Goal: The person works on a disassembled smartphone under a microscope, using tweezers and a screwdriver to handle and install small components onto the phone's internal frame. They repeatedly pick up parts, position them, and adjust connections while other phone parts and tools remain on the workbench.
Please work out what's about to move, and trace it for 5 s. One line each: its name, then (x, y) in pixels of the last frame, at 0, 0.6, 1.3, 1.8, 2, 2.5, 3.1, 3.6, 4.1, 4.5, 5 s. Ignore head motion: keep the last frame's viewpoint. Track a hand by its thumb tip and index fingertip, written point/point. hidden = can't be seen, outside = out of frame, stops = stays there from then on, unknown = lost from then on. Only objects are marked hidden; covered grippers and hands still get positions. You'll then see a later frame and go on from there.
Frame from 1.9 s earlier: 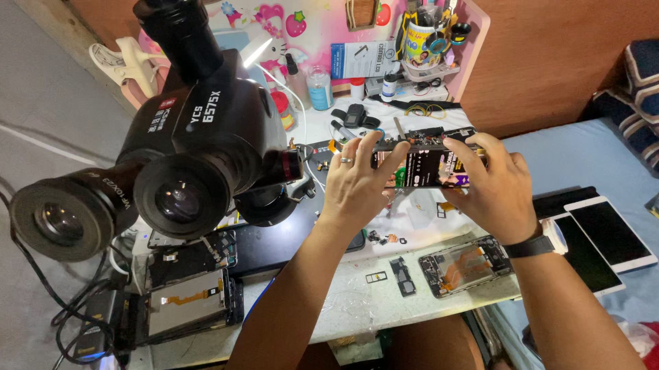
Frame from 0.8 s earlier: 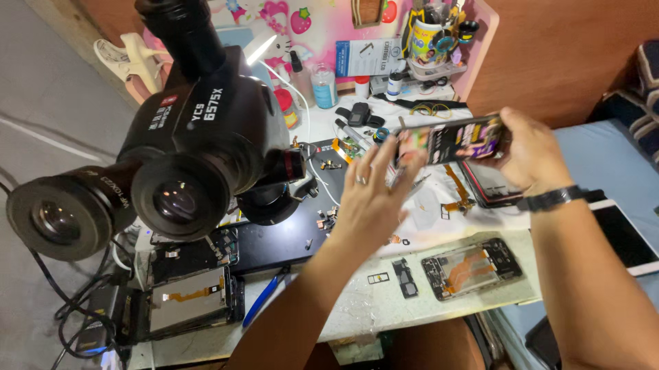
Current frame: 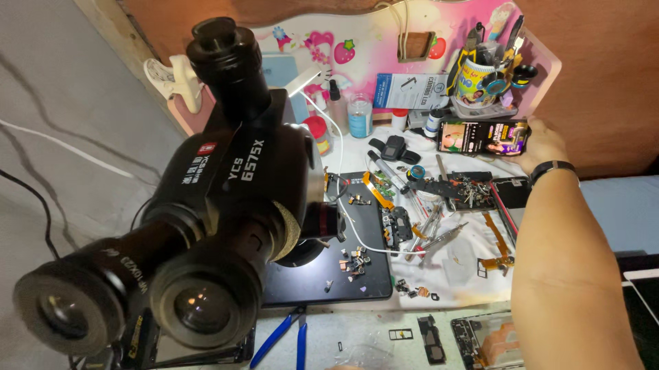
smartphone with lit screen: (484, 137) (481, 145) (483, 142) (473, 155) stops
black loudspeaker module: (431, 339) (431, 339) (431, 339) (431, 339) (431, 339) (431, 339) (431, 339) (431, 339) (421, 345) (418, 341) (411, 337)
clear plastic wrapper: (362, 356) (362, 356) (362, 356) (362, 356) outside outside outside outside (357, 369) (336, 362) outside
left hand: (351, 311)/(352, 304) (360, 306)/(361, 298) outside/(379, 365) outside/(358, 367) outside (326, 360)/(326, 355) (324, 352)/(332, 349) outside outside (333, 365)/(342, 341) (362, 369)/(354, 362)
right hand: (533, 116)/(522, 120) (537, 121)/(531, 121) (542, 131)/(558, 120) (558, 116)/(574, 103) (528, 186)/(534, 178) outside/(366, 366) outside outside/(371, 359) outside/(417, 352) outside/(419, 366) (419, 361)/(419, 340)

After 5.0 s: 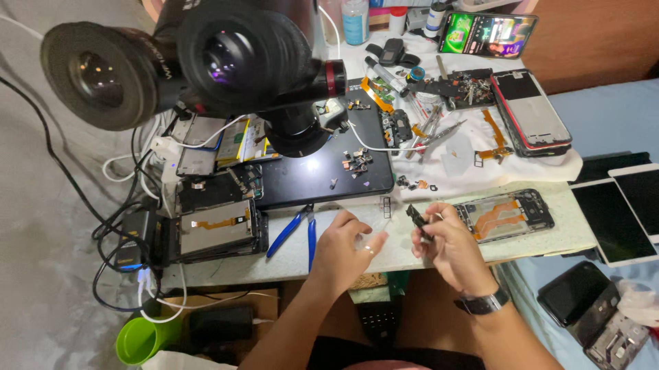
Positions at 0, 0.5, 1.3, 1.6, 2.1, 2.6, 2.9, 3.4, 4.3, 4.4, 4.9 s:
open phone frame with orange flex cables: (502, 216) (502, 216) (502, 216) (502, 216) (502, 216) (502, 216) (502, 216) (502, 216) (502, 216) (502, 216) (473, 218)
black loudspeaker module: (418, 222) (414, 215) (437, 173) (419, 172) (561, 191) (473, 221) (420, 239) (401, 232) (565, 218) (567, 215) (522, 222)
SIM card tray: (386, 207) (396, 189) (412, 162) (409, 168) (404, 178) stops
left hand: (376, 238)/(368, 233) (374, 235)/(373, 221) (345, 227)/(345, 226) (335, 235)/(333, 229) (347, 214)/(345, 216) (340, 233)/(348, 225) (377, 226)/(388, 215) (341, 240)/(336, 234) (367, 224)/(376, 217) (395, 222)/(405, 213) (377, 230)/(379, 230)
right hand: (428, 227)/(428, 213) (392, 216)/(402, 210) (420, 170)/(416, 162) (408, 170)/(410, 162) (548, 183)/(559, 184) (489, 243)/(472, 207) (432, 242)/(412, 210) (413, 232)/(395, 210) (562, 220)/(553, 200) (562, 219)/(558, 203) (520, 224)/(518, 204)

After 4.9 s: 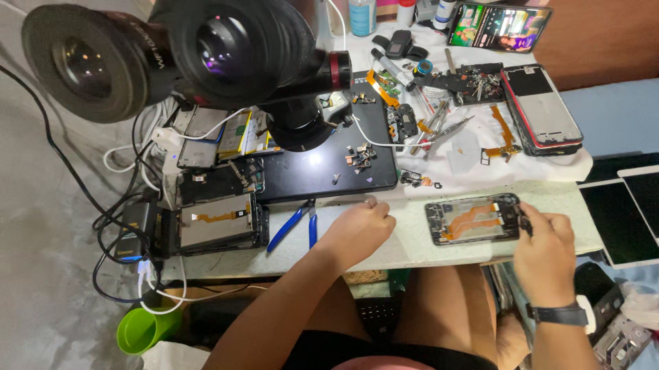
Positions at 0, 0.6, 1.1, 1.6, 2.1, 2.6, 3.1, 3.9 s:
open phone frame with orange flex cables: (476, 219) (452, 220) (444, 221) stops
black loudspeaker module: (525, 223) (409, 233) (374, 228) (430, 180) (373, 241) (402, 205) (432, 171) hidden
left hand: (377, 229)/(379, 229) (348, 228)/(347, 231) (339, 238)/(338, 238) (337, 243)/(338, 242) (345, 238)/(341, 236) (337, 221)/(336, 214) (409, 174)/(410, 168) (337, 201)/(337, 197)
right hand: (524, 226)/(523, 205) (404, 225)/(402, 213) (378, 228)/(375, 221) (411, 175)/(420, 175) (367, 239)/(365, 232) (401, 209)/(394, 200) (421, 174)/(426, 164) (434, 214)/(418, 192)

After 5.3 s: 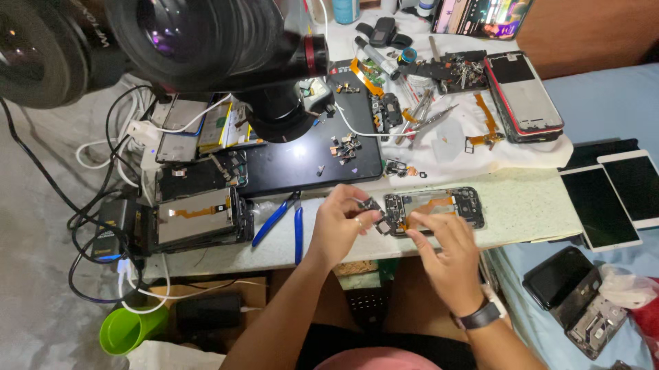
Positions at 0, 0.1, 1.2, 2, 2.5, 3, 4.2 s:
black loudspeaker module: (375, 215) (376, 216) (391, 222) (390, 222) (391, 219) (394, 214) (393, 225)
left hand: (376, 215)/(367, 199) (378, 212)/(373, 198) (378, 234)/(379, 229) (389, 248)/(397, 221) (389, 247)/(394, 223) (387, 238)/(391, 227) (391, 242)/(391, 229)
right hand: (413, 235)/(418, 217) (411, 236)/(414, 219) (407, 237)/(400, 219) (408, 237)/(410, 220) (409, 237)/(411, 220) (407, 236)/(406, 217) (405, 235)/(403, 211)

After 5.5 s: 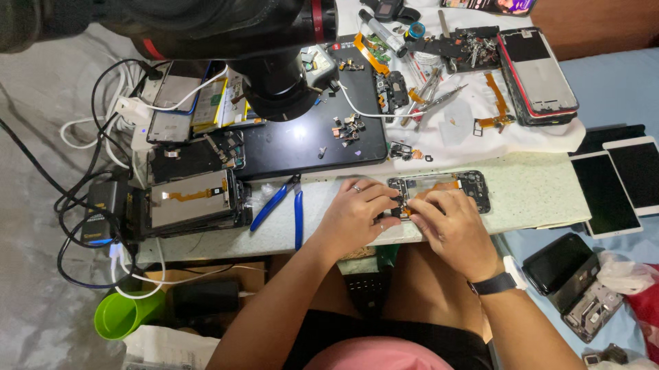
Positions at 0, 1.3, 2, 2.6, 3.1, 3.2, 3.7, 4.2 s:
black loudspeaker module: (395, 206) (397, 203) (394, 206) (398, 207) (397, 207) (396, 210) (375, 206) (372, 212)
left hand: (398, 224)/(393, 209) (397, 223)/(392, 214) (393, 223)/(397, 204) (392, 223)/(400, 209) (391, 222)/(395, 206) (392, 223)/(395, 207) (341, 213)/(342, 205) (372, 246)/(371, 222)
right hand: (413, 220)/(411, 202) (413, 220)/(415, 201) (413, 218)/(413, 205) (413, 225)/(413, 209) (399, 227)/(409, 209) (402, 225)/(409, 205) (409, 223)/(411, 206) (400, 234)/(401, 224)

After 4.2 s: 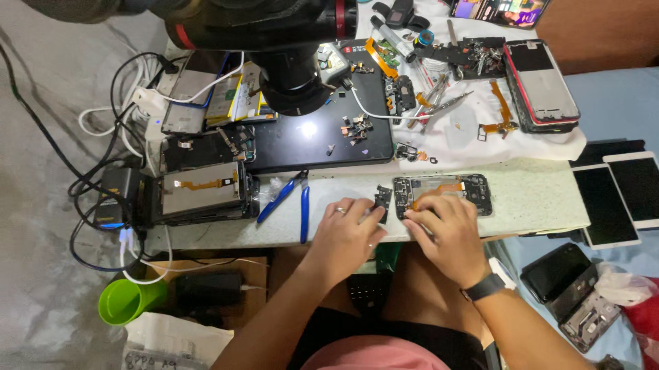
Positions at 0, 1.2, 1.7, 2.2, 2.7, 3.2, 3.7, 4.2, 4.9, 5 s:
black loudspeaker module: (382, 202) (407, 196) (407, 198) (402, 184) (396, 197) stops
left hand: (380, 236)/(381, 212) (390, 212)/(392, 203) (390, 216)/(394, 204) (388, 174)/(393, 159) (387, 183)/(392, 173) (390, 181)/(394, 172) (390, 184)/(392, 177) (384, 191)/(397, 182) (340, 207)/(345, 204) (341, 206)/(346, 203)
right hand: (408, 226)/(410, 216) (429, 195)/(428, 182) (429, 191)/(426, 178) (423, 191)/(422, 176) (425, 210)/(423, 196) (416, 220)/(413, 207) (411, 225)/(402, 209) (414, 233)/(404, 217) (397, 218)/(393, 205) (395, 219)/(392, 205)

